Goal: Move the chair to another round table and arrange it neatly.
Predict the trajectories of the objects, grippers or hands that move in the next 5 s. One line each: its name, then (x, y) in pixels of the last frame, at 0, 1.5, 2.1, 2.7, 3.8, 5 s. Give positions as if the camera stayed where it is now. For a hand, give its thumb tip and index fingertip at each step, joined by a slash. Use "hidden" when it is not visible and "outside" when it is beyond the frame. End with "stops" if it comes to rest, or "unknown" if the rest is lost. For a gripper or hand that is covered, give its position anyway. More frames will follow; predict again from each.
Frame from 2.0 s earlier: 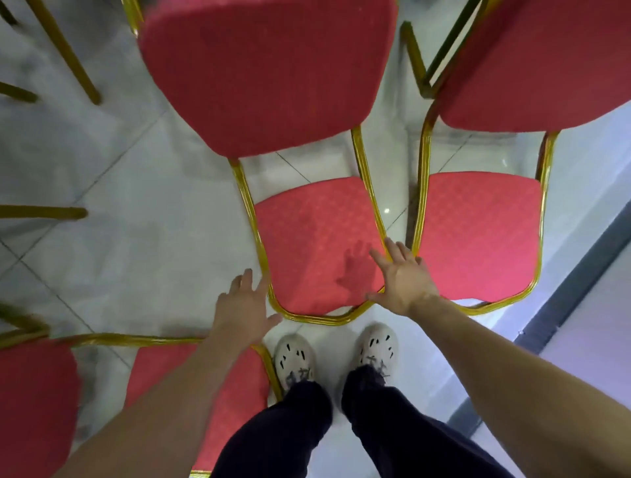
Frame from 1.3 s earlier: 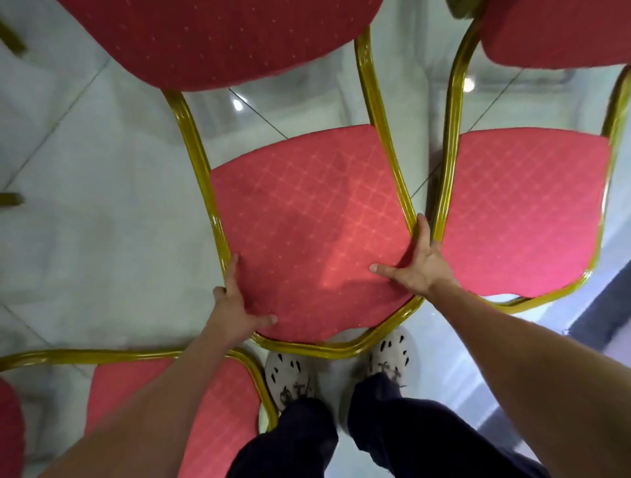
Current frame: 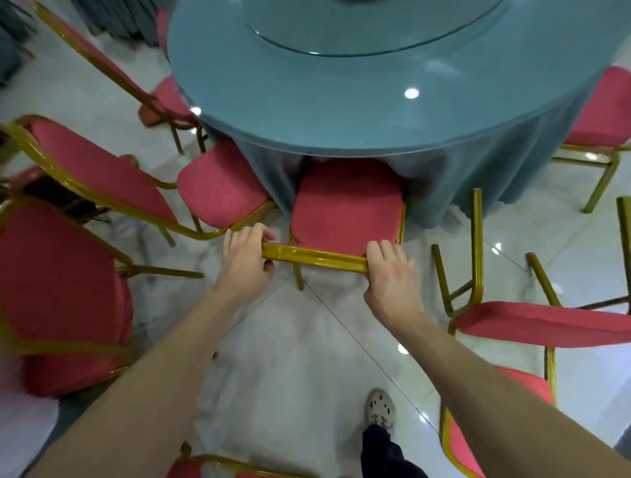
red chair with gold frame: (343, 222) (339, 204) stops
red chair with gold frame: (523, 340) (523, 340) (491, 355) (550, 350) (598, 187) hidden
left hand: (266, 266)/(270, 244) (485, 455)/(470, 416) (475, 431)/(462, 388) (520, 431)/(487, 388) (560, 201)/(556, 226) (43, 291)/(49, 279)
right hand: (384, 288)/(372, 272) outside/(563, 465) (518, 437)/(559, 418) (618, 467)/outside outside (139, 228)/(154, 211)

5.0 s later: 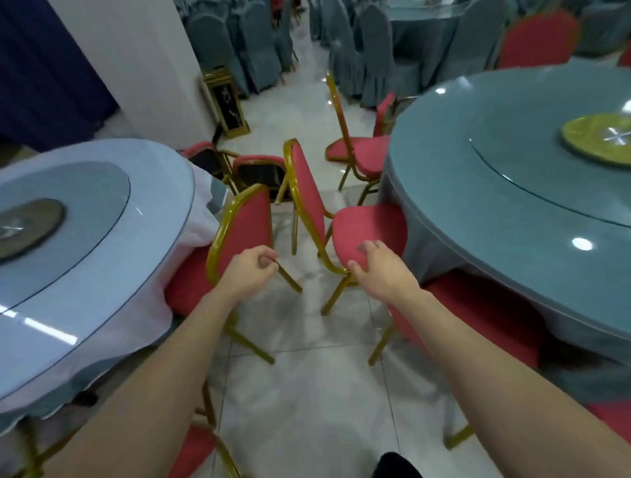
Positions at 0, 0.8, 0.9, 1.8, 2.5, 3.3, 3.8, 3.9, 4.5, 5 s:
red chair with gold frame: (340, 222) (353, 233) (353, 233) (368, 235) (354, 236) stops
red chair with gold frame: (222, 258) (224, 218) (224, 218) (207, 212) hidden hidden hidden hidden hidden hidden
red chair with gold frame: (360, 146) (360, 146) (360, 146) (360, 146) (360, 146) (374, 146) (380, 163) stops
left hand: (276, 265)/(279, 259) (263, 197)/(268, 198) (262, 197)/(267, 197) (263, 165)/(265, 166) (323, 101)/(327, 99) (334, 93)/(341, 87) (335, 70)/(350, 73) (345, 64)/(354, 65) (350, 64)/(353, 66) (356, 69)/(357, 73)
right hand: (351, 261)/(361, 253) (289, 181)/(304, 164) (290, 181)/(305, 166) (294, 154)/(310, 152) (326, 135)/(329, 139) (334, 92)/(337, 104) (351, 82)/(351, 87) (353, 77)/(354, 83) (363, 73)/(367, 78) (355, 81)/(361, 88)

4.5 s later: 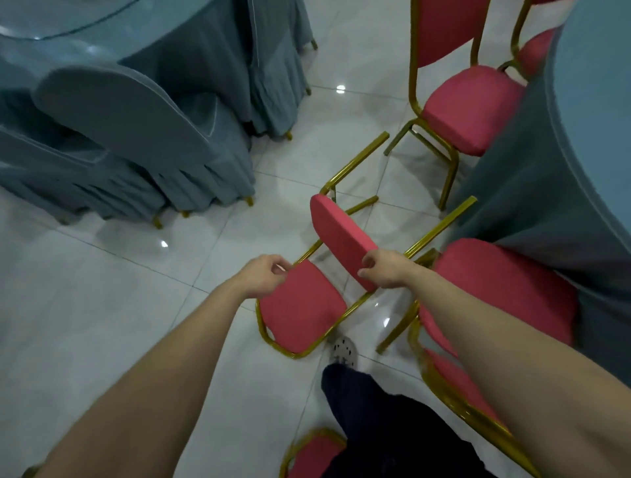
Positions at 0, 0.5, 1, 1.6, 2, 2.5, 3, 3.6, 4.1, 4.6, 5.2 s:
red chair with gold frame: (325, 266) (325, 266) (325, 266) (330, 281) (311, 262) (325, 189) (387, 163) (391, 156) (396, 158) (417, 166) (414, 154)
left hand: (283, 276)/(291, 271) (241, 239)/(249, 240) (255, 292)/(257, 281) (268, 309)/(275, 279) (231, 283)/(243, 256) (237, 144)/(243, 148) (335, 88)/(336, 95) (346, 65)/(345, 73) (356, 69)/(358, 74) (383, 75)/(383, 76) outside
right hand: (358, 271)/(363, 265) (295, 271)/(312, 266) (273, 322)/(296, 329) (292, 329)/(315, 346) (260, 319)/(293, 330) (253, 208)/(267, 224) (357, 152)/(360, 180) (322, 124)/(330, 153) (330, 119)/(335, 152) (359, 126)/(360, 160) (393, 7)/(406, 23)

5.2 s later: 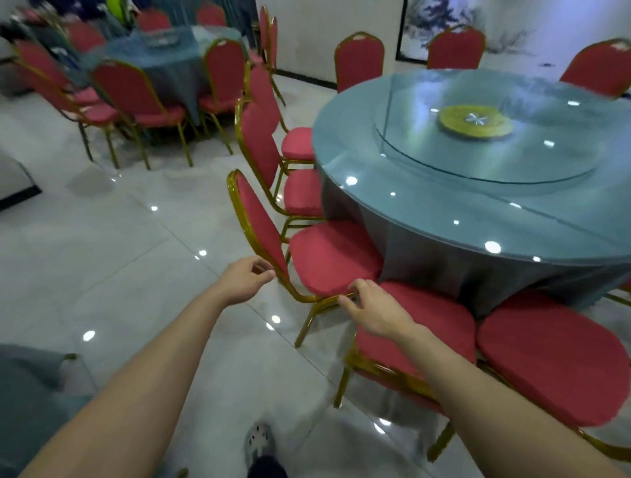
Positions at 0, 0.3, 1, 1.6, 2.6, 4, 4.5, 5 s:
red chair with gold frame: (286, 128) (286, 128) (286, 128) (286, 128) (290, 121) (307, 131) (301, 133) (301, 133)
left hand: (275, 271)/(273, 272) (208, 222)/(208, 221) (171, 140)/(178, 136) (192, 89)/(200, 85) (254, 69)/(262, 72) (281, 74)/(283, 77) (300, 54)/(309, 56) (337, 43)/(349, 46)
right hand: (340, 298)/(351, 294) (262, 236)/(275, 226) (202, 137)/(215, 135) (209, 95)/(224, 93) (245, 66)/(251, 80) (269, 64)/(271, 79) (284, 49)/(291, 58) (320, 50)/(323, 58)

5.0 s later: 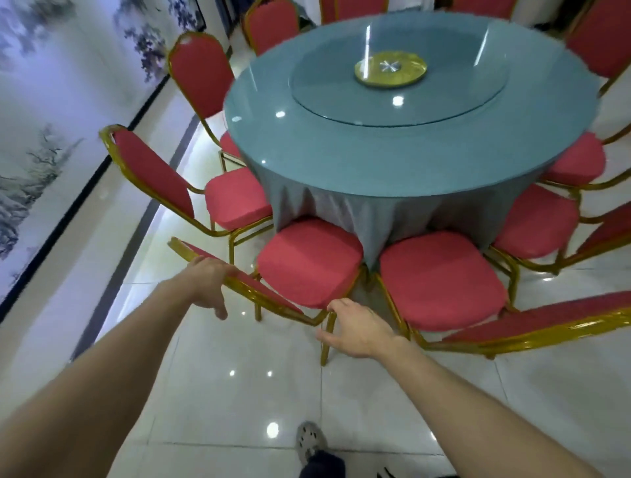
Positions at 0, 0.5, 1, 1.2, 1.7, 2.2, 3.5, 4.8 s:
red chair with gold frame: (286, 271) (282, 268) (284, 262) (283, 262) (271, 273) (271, 270) (243, 254) (243, 254)
red chair with gold frame: (205, 195) (205, 195) (205, 195) (205, 195) (205, 195) (205, 195) (200, 181) (190, 200)
left hand: (234, 317)/(239, 274) (189, 289)/(210, 249) (187, 253)/(197, 256) (190, 254)/(197, 257) (170, 269)/(176, 274) (181, 278)/(199, 266) (121, 140)/(132, 148) (95, 166)/(98, 164)
right hand: (316, 330)/(331, 312) (241, 330)/(267, 302) (217, 277)/(246, 273) (215, 275)/(245, 278) (199, 297)/(228, 301) (166, 277)/(225, 277) (126, 166)/(137, 169) (95, 187)/(103, 187)

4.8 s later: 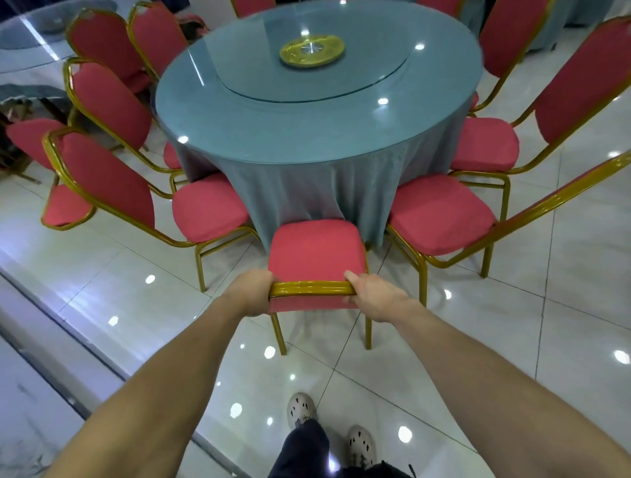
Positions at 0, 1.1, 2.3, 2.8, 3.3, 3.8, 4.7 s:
red chair with gold frame: (160, 199) (160, 199) (160, 199) (145, 180) (114, 188) (99, 183) (63, 143)
red chair with gold frame: (315, 268) (308, 257) stops
left hand: (275, 306)/(275, 300) (182, 260)/(188, 243) (47, 130)/(77, 129) (78, 148)/(89, 150) (54, 174)/(63, 174) (60, 185)/(70, 182) (71, 132)/(87, 129)
right hand: (343, 298)/(349, 288) (228, 234)/(248, 228) (87, 137)/(101, 146) (65, 170)/(73, 172) (55, 197)/(58, 198) (48, 189)/(68, 192) (62, 132)/(62, 137)

